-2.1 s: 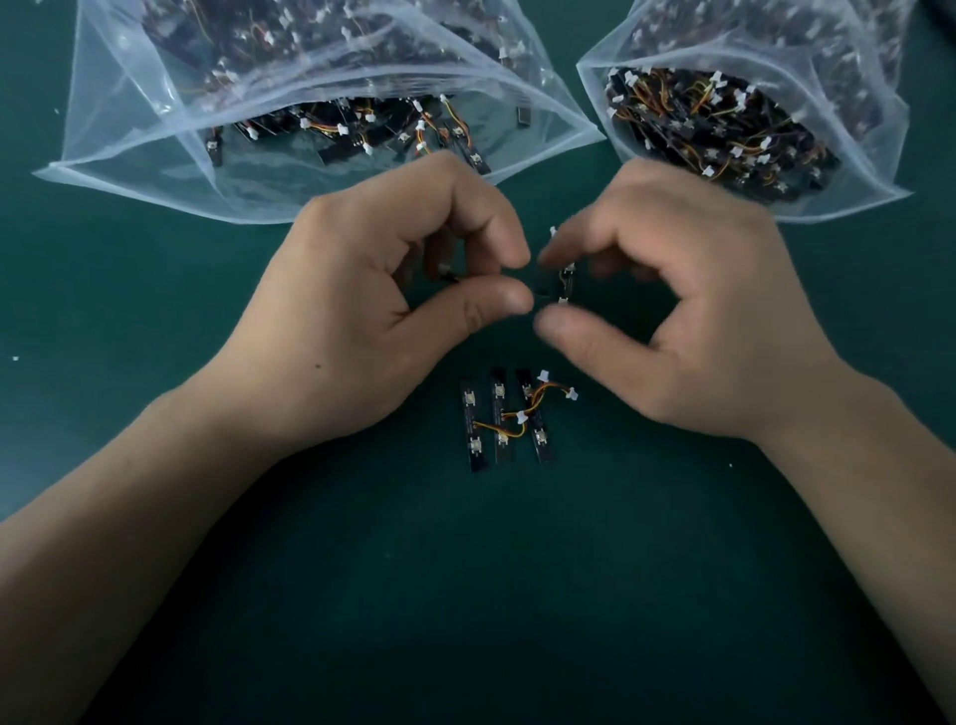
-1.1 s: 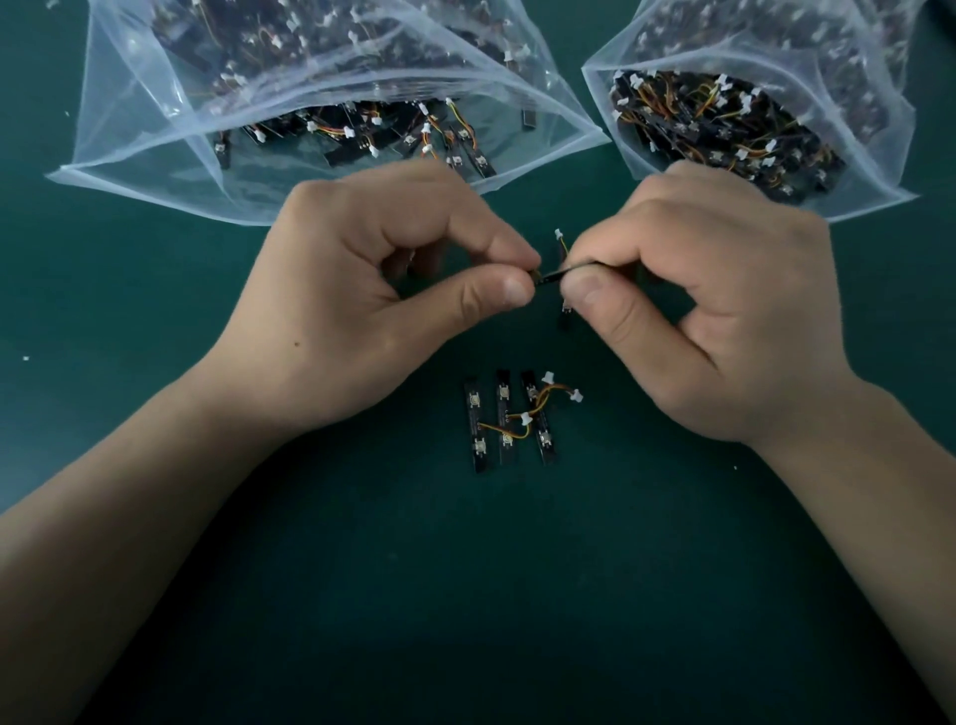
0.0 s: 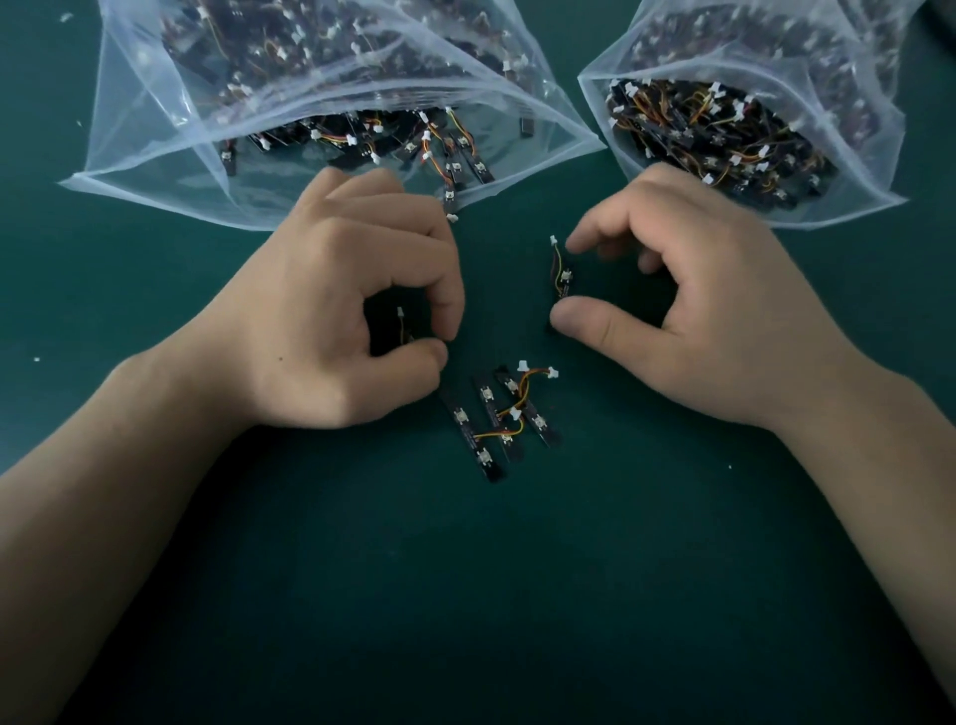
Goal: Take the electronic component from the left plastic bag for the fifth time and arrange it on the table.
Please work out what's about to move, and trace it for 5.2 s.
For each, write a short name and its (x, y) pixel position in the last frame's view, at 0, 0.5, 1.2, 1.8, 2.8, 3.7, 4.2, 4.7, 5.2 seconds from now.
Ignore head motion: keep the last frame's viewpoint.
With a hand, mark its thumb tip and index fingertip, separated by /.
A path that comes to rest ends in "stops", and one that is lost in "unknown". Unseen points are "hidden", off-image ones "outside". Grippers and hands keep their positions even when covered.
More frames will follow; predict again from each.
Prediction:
left hand: (436, 351)/(439, 344) (463, 403)/(471, 354) (472, 386)/(470, 358) (478, 390)/(499, 387) (479, 397)/(496, 363) (481, 391)/(491, 358) (419, 273)/(435, 278) (424, 227)/(443, 229) (391, 280)/(393, 287)
right hand: (558, 299)/(572, 250) (590, 380)/(539, 333) (542, 406)/(539, 381) (575, 318)/(562, 319) (562, 396)/(536, 351) (529, 466)/(522, 375) (603, 262)/(600, 234) (563, 290)/(579, 249) (554, 297)/(572, 262)

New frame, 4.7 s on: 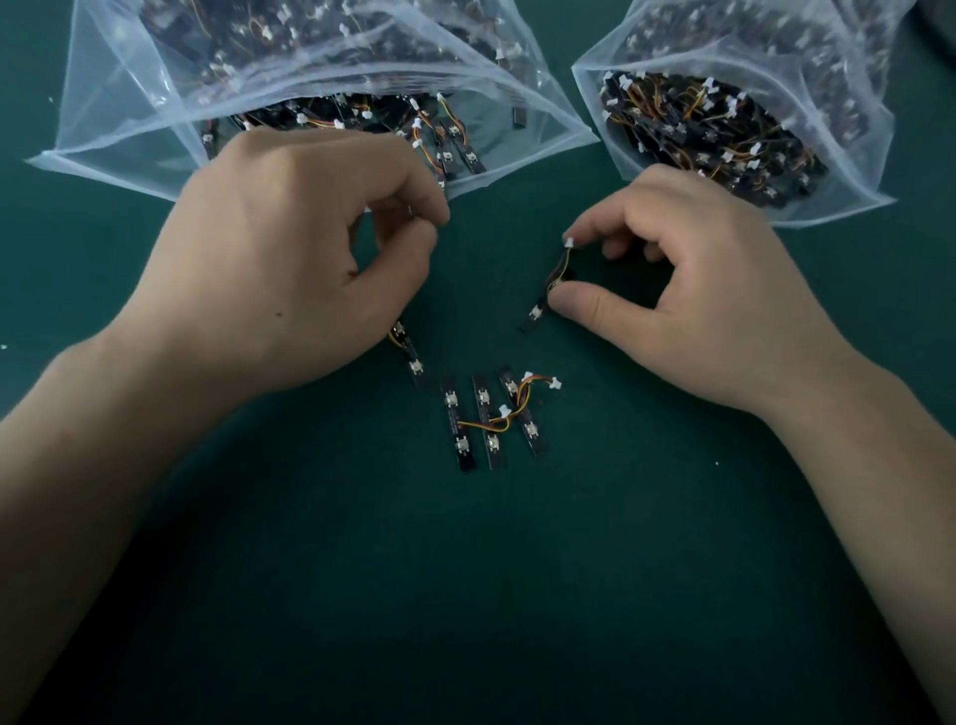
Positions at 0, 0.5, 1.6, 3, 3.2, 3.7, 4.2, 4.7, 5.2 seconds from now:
black circuit strip with orange wire: (408, 348) (408, 348) (387, 421) (415, 436) stops
black circuit strip with orange wire: (545, 296) (551, 289) (554, 367) (559, 402) stops
black circuit strip with orange wire: (439, 169) (439, 169) (439, 169) (439, 169) (439, 169) (439, 169) (439, 169) (439, 169) (434, 200)
black circuit strip with orange wire: (445, 149) (445, 149) (445, 149) (445, 149) (445, 149) (445, 149) (445, 149) (445, 149) (449, 183)
black circuit strip with orange wire: (465, 149) (465, 149) (465, 149) (465, 149) (465, 149) (465, 149) (465, 149) (465, 149) (468, 188)
left hand: (412, 216)/(432, 219) (378, 271)/(380, 278) (397, 383)/(411, 349) (433, 437)/(429, 373) (426, 403)/(430, 360) (413, 236)/(426, 196) (403, 259)/(404, 203) (407, 260)/(415, 209) (398, 252)/(400, 225)
right hand: (554, 284)/(570, 243) (544, 291)/(563, 256) (562, 362)/(549, 323) (556, 364)/(546, 351) (564, 348)/(547, 349) (540, 265)/(520, 238) (496, 179)/(465, 159) (471, 190)/(448, 134) (462, 231)/(435, 161)

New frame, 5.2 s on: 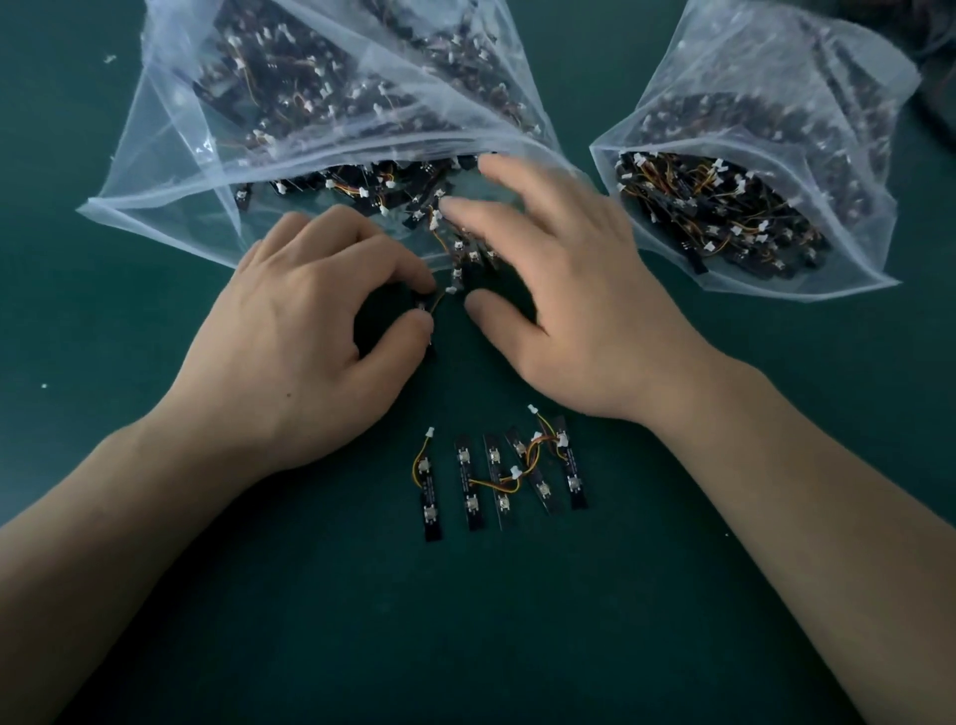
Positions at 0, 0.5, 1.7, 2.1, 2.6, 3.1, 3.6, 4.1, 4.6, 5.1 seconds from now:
black circuit strip with orange wire: (423, 309) (418, 316) (422, 349) (422, 349) (421, 348) (422, 362) (424, 370) (421, 374) (417, 352) (416, 360)
black circuit strip with orange wire: (457, 263) (469, 322) (464, 338) (465, 337) (452, 331) (455, 339) (459, 352) stops
black circuit strip with orange wire: (472, 248) (495, 310) (489, 329) (489, 329) (490, 342) (493, 351) stops
black circuit strip with orange wire: (490, 254) (521, 301) (528, 306) (518, 323) (514, 337) stops
left hand: (421, 311)/(423, 284) (418, 319)/(423, 286) (455, 354)/(459, 341) (453, 357)/(442, 351) (455, 367)/(464, 272) (433, 375)/(473, 296) (416, 383)/(482, 299) (407, 387)/(474, 291) (414, 356)/(467, 287) (467, 362)/(476, 276)
right hand: (481, 291)/(459, 225) (499, 330)/(475, 288) (556, 317)/(530, 302) (527, 338)/(509, 322) (526, 343)/(491, 324) (517, 351)/(496, 321) (498, 354)/(497, 323) (522, 293)/(534, 287) (527, 286)/(531, 284) (516, 360)/(487, 270)

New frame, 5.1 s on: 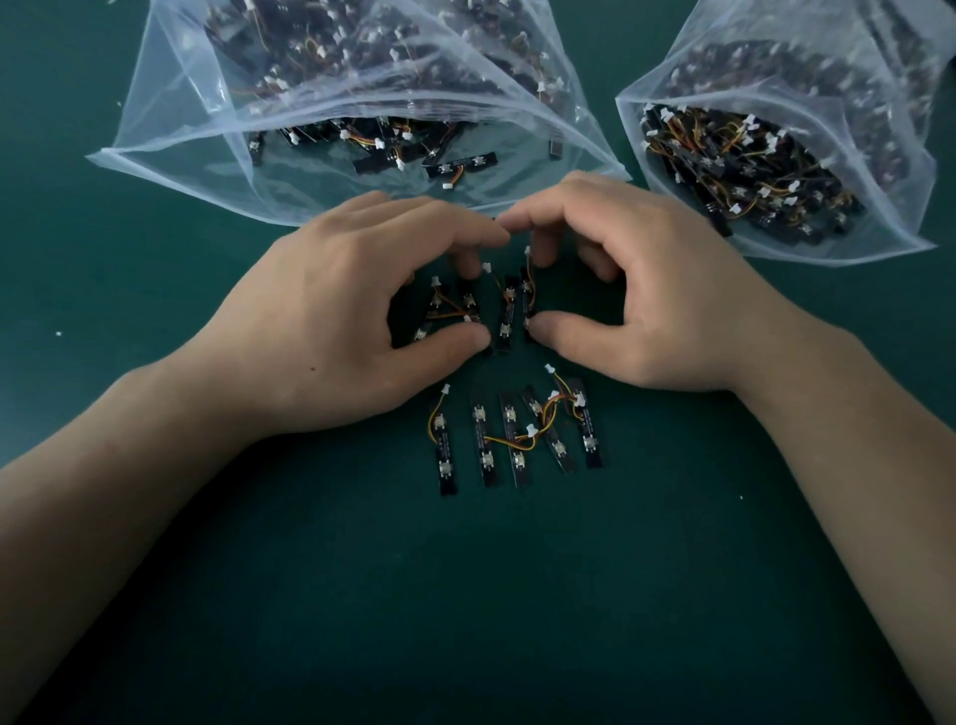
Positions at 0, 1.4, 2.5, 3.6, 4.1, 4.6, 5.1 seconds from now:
black circuit strip with orange wire: (472, 314) (473, 308) (464, 327) (464, 322) (460, 328) (459, 338) (459, 338)
black circuit strip with orange wire: (508, 312) (508, 312) (498, 329) (492, 335) stops
black circuit strip with orange wire: (529, 297) (523, 321) (516, 329) (517, 332) (508, 334) stops
left hand: (484, 318)/(494, 232) (495, 336)/(494, 234) (421, 330)/(477, 255) (479, 327)/(473, 256) (472, 332)/(477, 259) (416, 334)/(478, 252) (433, 348)/(496, 235)
right hand: (533, 320)/(505, 227) (526, 307)/(498, 216) (515, 311)/(480, 212) (511, 317)/(474, 222) (502, 321)/(475, 221) (521, 281)/(493, 214) (512, 296)/(491, 227)

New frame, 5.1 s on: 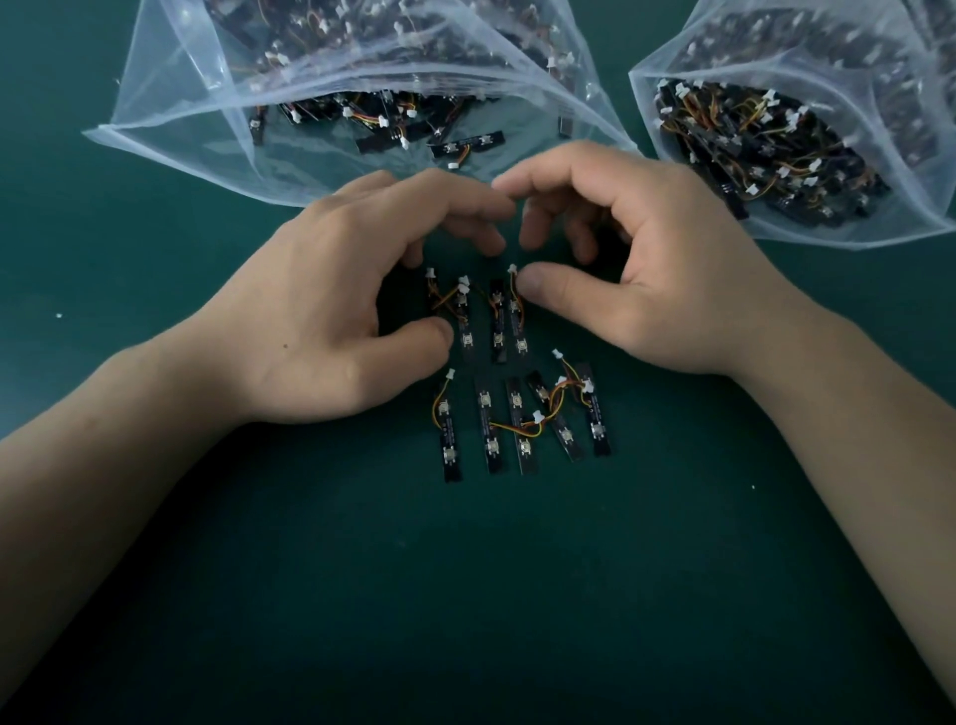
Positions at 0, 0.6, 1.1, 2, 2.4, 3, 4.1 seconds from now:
black circuit strip with orange wire: (468, 145) (460, 148) (516, 186) (574, 279) (577, 298) hidden hidden
left hand: (438, 332)/(503, 215) (423, 310)/(490, 212) (423, 312)/(498, 220) (417, 291)/(481, 266) (454, 310)/(505, 312) (463, 319)/(508, 314) (463, 315)/(505, 306)
right hand: (520, 279)/(498, 207) (520, 191)/(476, 131) (525, 201)/(497, 166) (609, 281)/(573, 289) (576, 281)/(529, 267) (582, 290)/(522, 299) (587, 288)/(534, 307)

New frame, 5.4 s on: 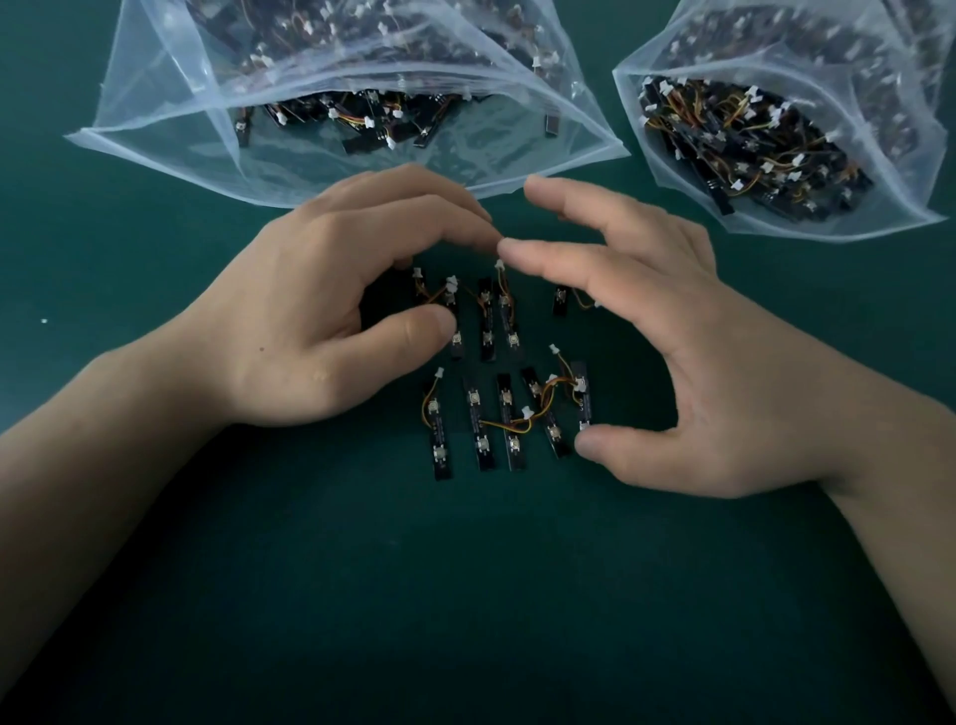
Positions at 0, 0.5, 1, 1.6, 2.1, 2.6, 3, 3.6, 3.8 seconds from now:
black circuit strip with orange wire: (562, 292) (562, 292) (546, 262) (545, 258) (546, 261) (545, 260) (548, 265) (553, 278) (552, 278)
left hand: (445, 311)/(491, 245) (397, 239)/(449, 194) (408, 245)/(457, 209) (457, 300)/(483, 323) (444, 271)/(483, 241) (415, 246)/(463, 205) (389, 329)/(498, 237) (390, 299)/(481, 222) (398, 314)/(489, 236)
right hand: (572, 439)/(510, 247) (606, 271)/(590, 214) (570, 259)/(543, 214) (556, 327)/(510, 348) (596, 252)/(546, 250) (559, 274)/(535, 263) (556, 277)/(535, 251) (570, 255)/(543, 238) (567, 255)/(539, 240)

